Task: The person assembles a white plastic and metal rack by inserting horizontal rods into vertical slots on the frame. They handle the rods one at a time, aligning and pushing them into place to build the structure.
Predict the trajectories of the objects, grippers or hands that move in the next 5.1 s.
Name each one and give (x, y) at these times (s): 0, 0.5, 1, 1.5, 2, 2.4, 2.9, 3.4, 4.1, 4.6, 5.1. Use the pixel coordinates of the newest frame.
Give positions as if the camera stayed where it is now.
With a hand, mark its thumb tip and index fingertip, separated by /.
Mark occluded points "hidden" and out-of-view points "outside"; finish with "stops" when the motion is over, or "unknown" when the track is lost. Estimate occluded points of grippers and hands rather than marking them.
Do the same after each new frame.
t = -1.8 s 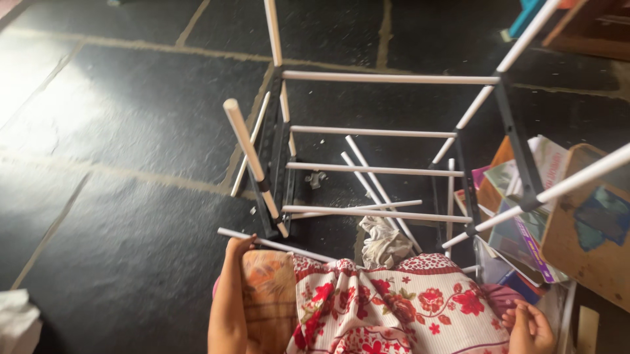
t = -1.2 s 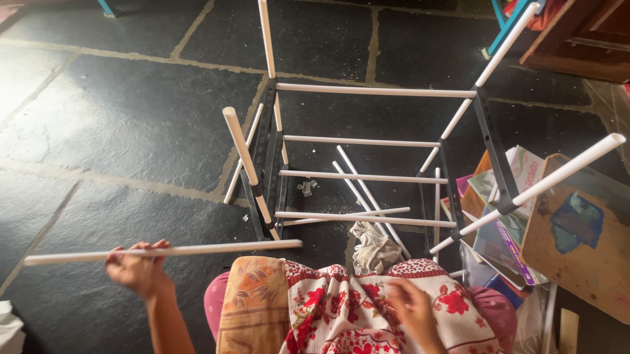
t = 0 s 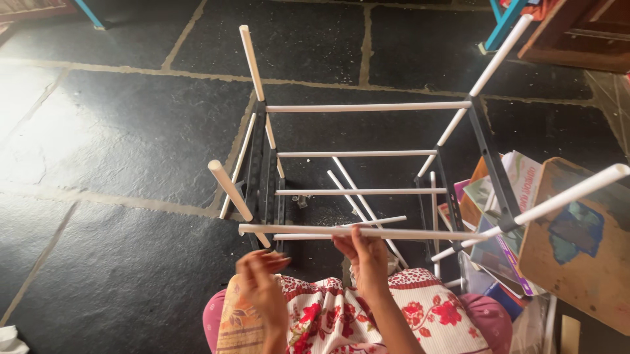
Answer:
white plastic rod: (362, 232) (365, 204) (369, 164) (369, 165) (366, 161) (367, 173) (366, 161) (361, 153) (363, 154) (350, 158) (346, 156)
left hand: (253, 257)/(267, 251) (233, 183)/(232, 169) (248, 164)/(244, 149) (248, 166)/(245, 148) (247, 163)/(244, 145) (245, 163)/(243, 143) (247, 164)/(246, 143) (245, 165)/(242, 145) (360, 228)/(354, 214) (451, 158)/(465, 148) (450, 158)/(468, 150)
right hand: (357, 230)/(351, 229) (367, 199)/(359, 198) (364, 156)/(362, 158) (358, 156)/(356, 158) (354, 154)/(353, 156) (350, 163)/(353, 165) (350, 154)/(351, 156) (346, 148)/(346, 151) (447, 164)/(464, 152) (478, 173)/(491, 153) (476, 172)/(490, 154)

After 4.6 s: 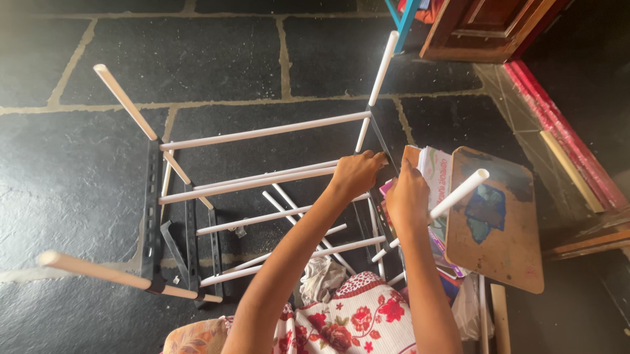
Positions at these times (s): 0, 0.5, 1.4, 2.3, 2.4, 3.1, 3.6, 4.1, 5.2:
white plastic rod: (276, 180) (269, 180) (268, 181) (279, 177) (279, 177) (308, 177) (309, 160) (302, 156) (306, 179)
left hand: (373, 168)/(383, 156) (370, 169)/(386, 158) (370, 169)/(384, 152) (387, 165)/(389, 149) (388, 160)/(386, 148) (176, 195)/(142, 187) (171, 191)/(149, 185) (168, 196)/(147, 188) (169, 191)/(146, 179)
right hand: (397, 180)/(406, 160) (396, 179)/(406, 160) (396, 180)/(403, 159) (392, 174)/(402, 157) (387, 175)/(398, 155) (375, 152)/(357, 167) (380, 123)/(364, 149) (374, 118)/(357, 141) (294, 161)/(273, 184)

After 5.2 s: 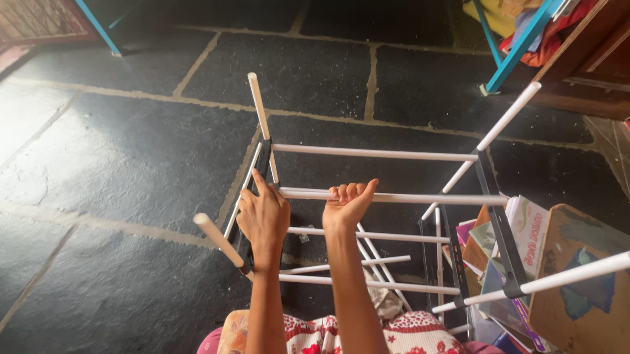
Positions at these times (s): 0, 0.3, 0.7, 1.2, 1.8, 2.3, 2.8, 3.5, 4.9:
white plastic rod: (392, 198) (396, 175) (390, 172) (417, 179) (365, 138) (475, 100) (480, 135) (479, 129) (111, 325)
white plastic rod: (374, 153) (374, 153) (374, 153) (374, 153) (374, 153) (374, 154) (361, 156) (357, 157) (374, 175)
left hand: (270, 184)/(251, 170) (271, 187)/(253, 172) (268, 190)/(252, 174) (262, 189)/(247, 172) (265, 191)/(246, 172) (437, 165)/(439, 143) (463, 165)/(464, 160) (469, 161)/(464, 159) (33, 217)/(27, 194)
right hand: (384, 178)/(360, 196) (382, 160)/(364, 186) (379, 160)/(361, 183) (410, 163)/(389, 189) (365, 155)/(379, 136) (468, 159)/(474, 159) (475, 191)/(477, 181) (480, 198)/(474, 185) (361, 177)/(366, 170)

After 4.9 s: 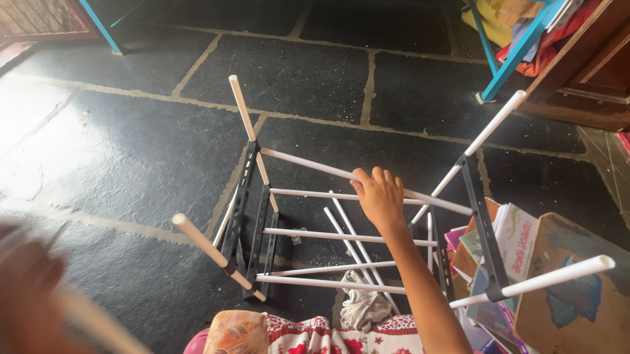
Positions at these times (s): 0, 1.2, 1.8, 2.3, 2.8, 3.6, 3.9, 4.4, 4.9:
white plastic rod: (93, 325) (213, 230) (217, 221) (220, 221) (191, 213) (194, 206) (192, 204) (189, 197) (185, 196)
white plastic rod: (365, 180) (355, 162) (354, 155) (353, 153) (360, 150) stops
left hand: (19, 214)/(14, 192) (245, 153)/(246, 162) (245, 152)/(247, 157) (247, 150)/(243, 145) (254, 157)/(258, 153) stops
right hand: (353, 182)/(358, 175) (340, 164)/(350, 163) (342, 157)/(352, 159) (344, 155)/(357, 157) (367, 154)/(374, 142) (454, 165)/(472, 162) (456, 165)/(472, 163) (454, 166)/(470, 165) (453, 167)/(466, 168)

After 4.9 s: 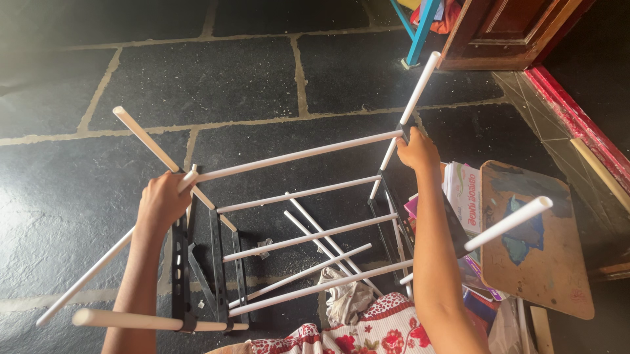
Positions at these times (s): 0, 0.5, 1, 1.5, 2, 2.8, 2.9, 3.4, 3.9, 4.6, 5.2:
white plastic rod: (118, 246) (135, 248) (143, 245) (143, 241) (144, 241) (142, 248) (144, 246) (178, 176) (174, 255) (216, 287) (213, 279)
left hand: (187, 184)/(191, 179) (191, 178)/(193, 172) (197, 178)/(200, 171) (197, 181)/(198, 172) (191, 184)/(196, 172) (194, 180)/(200, 169) (194, 180)/(200, 169) (193, 169)/(191, 165) (161, 203)/(170, 200) (217, 218)/(216, 216) (217, 217)/(217, 216)
right hand: (398, 139)/(411, 137) (401, 139)/(412, 139) (403, 141)/(417, 139) (398, 141)/(416, 138) (397, 141)/(415, 138) (398, 139)/(411, 138) (398, 140)/(411, 139) (393, 143)/(413, 134) (308, 197)/(309, 193) (234, 214)/(229, 212) (230, 215)/(224, 208)

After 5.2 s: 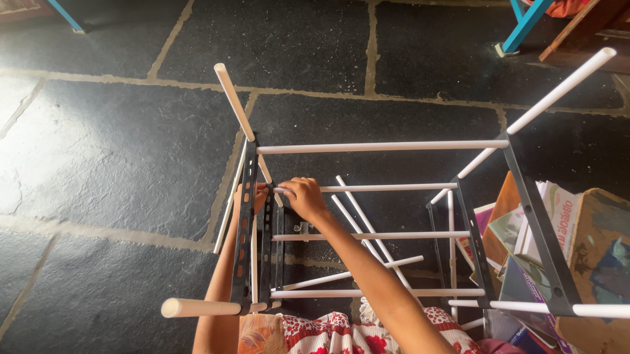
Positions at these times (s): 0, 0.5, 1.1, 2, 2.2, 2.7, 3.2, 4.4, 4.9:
white plastic rod: (254, 251) (250, 239) (252, 228) (193, 291) outside outside (469, 340) (457, 319) (414, 308)
white and black rack frame: (370, 236) (360, 231) (358, 230) (364, 243) (364, 243) (364, 243) (364, 243) (369, 235) (373, 252)
left hand: (266, 190)/(266, 188) (268, 184)/(261, 180) (267, 188)/(271, 196) (150, 236)/(156, 236) outside outside (266, 333)/(259, 323) (256, 314)/(240, 287) (252, 324)/(228, 289)
right hand: (283, 192)/(278, 184) (454, 187)/(474, 179) (451, 186)/(456, 181) (442, 242)/(447, 228) (384, 303)/(377, 292) outside/(420, 310) outside (496, 318)/(483, 319) (484, 309)/(465, 311)

